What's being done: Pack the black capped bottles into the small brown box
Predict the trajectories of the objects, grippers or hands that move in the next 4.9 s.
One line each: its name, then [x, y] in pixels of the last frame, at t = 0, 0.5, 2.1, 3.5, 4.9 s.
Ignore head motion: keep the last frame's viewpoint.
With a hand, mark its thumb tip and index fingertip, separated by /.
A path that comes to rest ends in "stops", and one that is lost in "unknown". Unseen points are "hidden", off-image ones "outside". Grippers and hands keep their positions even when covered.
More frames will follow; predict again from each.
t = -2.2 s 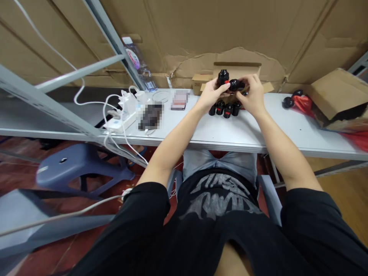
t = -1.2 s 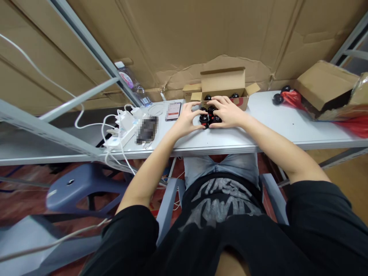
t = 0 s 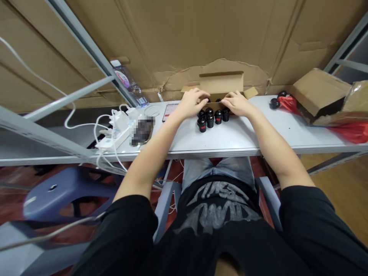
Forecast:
black capped bottle with red label: hidden hidden [234, 99] [229, 121] [226, 120]
left hand: [207, 103]/[210, 99] [210, 104]/[209, 98] [155, 129]/[141, 121] [155, 130]/[143, 119] [212, 101]/[210, 93]
right hand: [221, 99]/[219, 103] [216, 99]/[218, 105] [228, 101]/[224, 94] [223, 126]/[230, 117] [230, 96]/[229, 92]

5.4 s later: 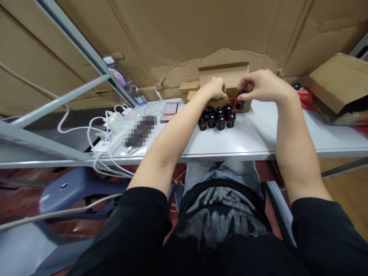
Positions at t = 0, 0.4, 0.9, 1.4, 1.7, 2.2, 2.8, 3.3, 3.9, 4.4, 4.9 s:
black capped bottle with red label: [202, 123] [202, 123] [202, 123] [202, 123] [202, 123] [202, 123] [202, 123] [202, 123] [202, 123] [200, 124] [198, 117]
black capped bottle with red label: [241, 97] [236, 112] hidden hidden hidden [238, 108] stops
black capped bottle with red label: [224, 94] [226, 89] [248, 120] [238, 119] stops
left hand: [227, 98]/[223, 95] [228, 91]/[233, 86] [245, 124]/[249, 123] [241, 114]/[243, 114] [231, 110]/[230, 106] [157, 128]/[141, 116] [156, 127]/[140, 118] [156, 128]/[141, 120] [160, 122]/[148, 113] [207, 122]/[198, 114] [201, 122]/[197, 112]
right hand: [236, 99]/[238, 94] [238, 109]/[236, 105] [238, 96]/[236, 96] [237, 96]/[235, 96] [236, 95]/[237, 96] [235, 96]/[236, 99] [234, 96]/[235, 99] [229, 97]/[234, 100] [220, 99]/[221, 101] [210, 121]/[214, 119] [206, 110]/[209, 108]

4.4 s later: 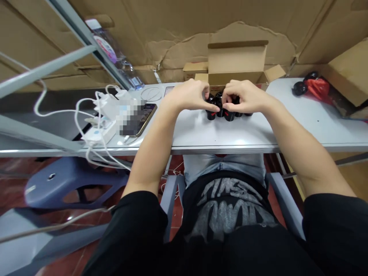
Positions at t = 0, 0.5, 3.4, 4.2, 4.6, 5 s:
black capped bottle with red label: [211, 112] [210, 103] [223, 64] [229, 67] [228, 64] [221, 59]
left hand: [218, 110]/[207, 101] [212, 110]/[207, 99] [202, 91]/[211, 81] [205, 86]/[206, 87] [205, 89]/[207, 89] [212, 79]/[208, 79]
right hand: [222, 109]/[226, 107] [218, 97]/[221, 95] [221, 74]/[218, 65] [223, 77]/[220, 72] [222, 77]/[222, 70] [217, 74]/[216, 66]

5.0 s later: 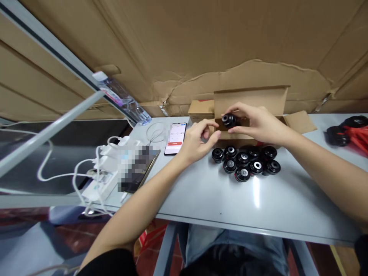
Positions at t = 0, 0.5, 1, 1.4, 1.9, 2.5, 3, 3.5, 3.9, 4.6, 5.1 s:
black capped bottle with red label: [231, 120] [228, 121] [229, 118] [226, 122] [225, 124] [224, 123] [221, 127] [221, 125] [220, 128] [219, 132] [219, 132]
black capped bottle with red label: [218, 155] [218, 155] [218, 155] [218, 155] [218, 155] [218, 155] [218, 155] [218, 155] [216, 154] [214, 117] [220, 122]
left hand: [221, 132]/[216, 129] [224, 134]/[221, 121] [216, 133]/[218, 125] [217, 132]/[218, 123] [219, 132]/[219, 122] [219, 133]/[218, 117] [218, 133]/[218, 119] [215, 128]/[213, 118] [215, 161]/[218, 153] [210, 121]/[206, 116] [215, 122]/[210, 122]
right hand: [226, 131]/[226, 117] [224, 132]/[226, 118] [220, 127]/[225, 115] [224, 130]/[224, 118] [223, 129]/[220, 121] [223, 127]/[216, 120] [227, 130]/[214, 124] [230, 127]/[221, 118] [228, 125]/[224, 123] [210, 128]/[207, 122] [216, 132]/[216, 126]

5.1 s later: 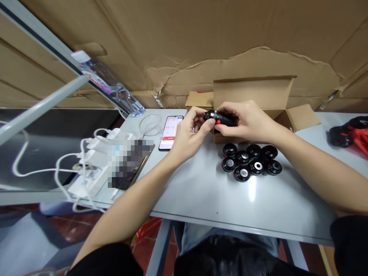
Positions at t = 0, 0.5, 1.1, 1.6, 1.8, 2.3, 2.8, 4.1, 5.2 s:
black capped bottle with red label: [229, 164] [229, 164] [229, 164] [229, 164] [229, 164] [229, 164] [229, 164] [226, 163] [220, 123]
black capped bottle with red label: [220, 118] [224, 113] [223, 115] [228, 115] [226, 113] [230, 116] [226, 118] [219, 129] [219, 129]
left hand: [214, 118]/[209, 117] [204, 113]/[208, 112] [213, 123]/[215, 109] [214, 126]/[217, 109] [215, 130]/[216, 107] [216, 128]/[216, 110] [215, 127]/[217, 112] [227, 173]/[227, 161] [210, 116]/[209, 119]
right hand: [215, 128]/[216, 122] [220, 121]/[221, 117] [220, 123]/[218, 115] [227, 123]/[225, 117] [222, 123]/[222, 114] [225, 123]/[230, 120] [224, 125]/[217, 117] [223, 116]/[225, 120] unknown

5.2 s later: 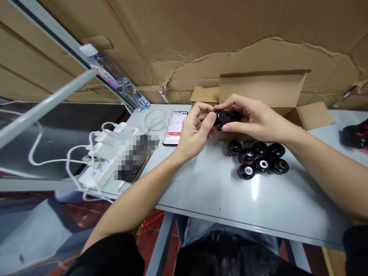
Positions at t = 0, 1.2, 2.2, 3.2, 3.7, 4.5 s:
black capped bottle with red label: [225, 119] [233, 121] [242, 109] [239, 105] [239, 109] [238, 114]
left hand: [216, 111]/[214, 115] [232, 136]/[225, 112] [234, 138]/[224, 116] [229, 135]/[220, 122] [225, 127]/[220, 119] [220, 122]/[220, 118]

